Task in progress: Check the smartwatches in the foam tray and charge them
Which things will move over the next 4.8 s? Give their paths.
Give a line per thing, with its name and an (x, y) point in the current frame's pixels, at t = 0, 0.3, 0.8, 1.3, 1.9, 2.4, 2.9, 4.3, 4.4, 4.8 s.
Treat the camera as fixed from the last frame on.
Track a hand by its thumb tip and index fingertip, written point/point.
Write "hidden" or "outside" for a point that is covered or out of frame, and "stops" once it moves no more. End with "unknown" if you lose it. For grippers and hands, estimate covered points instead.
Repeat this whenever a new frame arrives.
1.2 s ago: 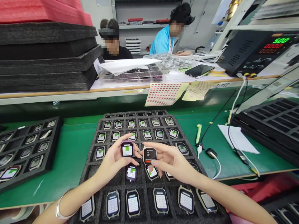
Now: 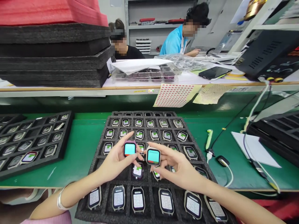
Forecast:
purple smartwatch: (130, 149) (115, 153) (106, 165) (103, 164) stops
silver smartwatch: (153, 156) (134, 156) (124, 162) (121, 164) (117, 167) (117, 167) (117, 169) (128, 144) stops
black foam tray of smartwatches: (146, 159) (146, 159) (146, 159) (146, 159) (146, 159) (146, 159) (146, 159) (149, 153) (150, 149) (148, 134)
left hand: (138, 153)/(135, 131) (120, 163)/(115, 134) (102, 172)/(108, 157) (96, 192)/(93, 162) (99, 220)/(93, 170) stops
right hand: (154, 168)/(147, 141) (132, 169)/(126, 145) (123, 175)/(113, 155) (119, 177)/(111, 155) (115, 178)/(106, 159) (115, 179)/(106, 159) (118, 176)/(107, 161) (197, 138)/(196, 135) (196, 131)/(195, 129) (166, 140)/(167, 137)

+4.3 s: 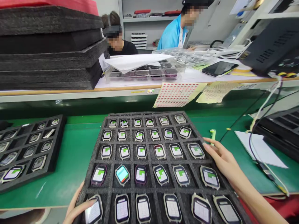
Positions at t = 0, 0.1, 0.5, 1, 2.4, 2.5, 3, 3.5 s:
black foam tray of smartwatches: (149, 159) (150, 153) (149, 141) stops
silver smartwatch: (93, 210) (93, 210) (93, 210) (111, 177) (109, 158) (113, 157) (121, 161) (121, 162)
silver smartwatch: (122, 208) (122, 208) (122, 208) (122, 208) (135, 170) (144, 158) (150, 163) (149, 165)
right hand: (203, 144)/(201, 139) (202, 136)/(200, 132) (169, 149)/(170, 144) (134, 182)/(135, 167) (132, 180)/(126, 166) (138, 172)/(133, 152) (144, 175)/(140, 153) (149, 166)/(141, 156)

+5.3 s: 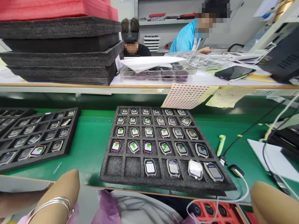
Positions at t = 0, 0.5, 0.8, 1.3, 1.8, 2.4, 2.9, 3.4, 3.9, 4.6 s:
silver smartwatch: hidden hidden hidden (134, 156) (134, 154) (136, 156) (135, 153) (126, 157) (114, 163) (110, 158)
silver smartwatch: hidden hidden (163, 152) (166, 155) (162, 157) (163, 160) (159, 162) (145, 160) (133, 165) (133, 165)

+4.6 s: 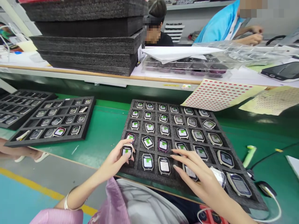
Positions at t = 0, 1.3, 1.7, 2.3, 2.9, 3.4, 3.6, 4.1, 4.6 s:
silver smartwatch: (127, 151) (129, 155) (130, 157) (132, 159) (136, 162) (139, 165) stops
silver smartwatch: (164, 166) (164, 166) (164, 166) (164, 166) (164, 166) (165, 170) (165, 169) (169, 154) (173, 162)
silver smartwatch: (190, 171) (190, 171) (190, 171) (190, 171) (190, 171) (193, 175) (198, 176) (207, 169) (209, 173)
left hand: (131, 151)/(133, 141) (130, 162)/(132, 141) (131, 164)/(133, 142) (134, 166)/(134, 142) (139, 169)/(143, 155) (163, 175)/(165, 164) (166, 175)/(171, 164) (182, 167)/(175, 146) (182, 172)/(181, 150)

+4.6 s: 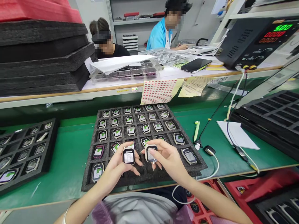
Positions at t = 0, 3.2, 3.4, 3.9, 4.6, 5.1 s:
silver smartwatch: (129, 156) (100, 168) (124, 163) (125, 161) (123, 160) (124, 157)
silver smartwatch: (151, 154) (145, 150) (145, 151) (148, 154) (148, 158) (148, 160)
left hand: (133, 162)/(134, 143) (118, 181)/(117, 144) (135, 168)/(132, 144) (129, 159)/(129, 140) (132, 164)/(127, 138) (134, 161)/(127, 136)
right hand: (149, 149)/(147, 144) (147, 156)/(143, 137) (148, 155)/(143, 138) (149, 155)/(144, 142) (150, 156)/(144, 146) (151, 165)/(144, 146)

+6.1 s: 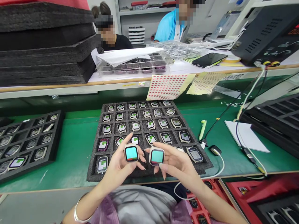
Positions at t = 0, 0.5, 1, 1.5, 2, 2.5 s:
silver smartwatch: (131, 153) (130, 152) (139, 162) hidden hidden hidden
silver smartwatch: hidden hidden hidden (182, 158) (183, 160) (156, 157)
silver smartwatch: (194, 154) (194, 154) (194, 154) (199, 157) (216, 150) (197, 151)
left hand: (140, 159)/(133, 132) (139, 157)/(131, 132) (142, 165)/(145, 150) (162, 165)/(169, 156) (178, 165)/(183, 158) (160, 169)/(159, 152)
right hand: (159, 163)/(154, 142) (157, 165)/(154, 140) (164, 165)/(155, 147) (204, 164)/(192, 150) (216, 161)/(206, 142) (189, 159)/(187, 139)

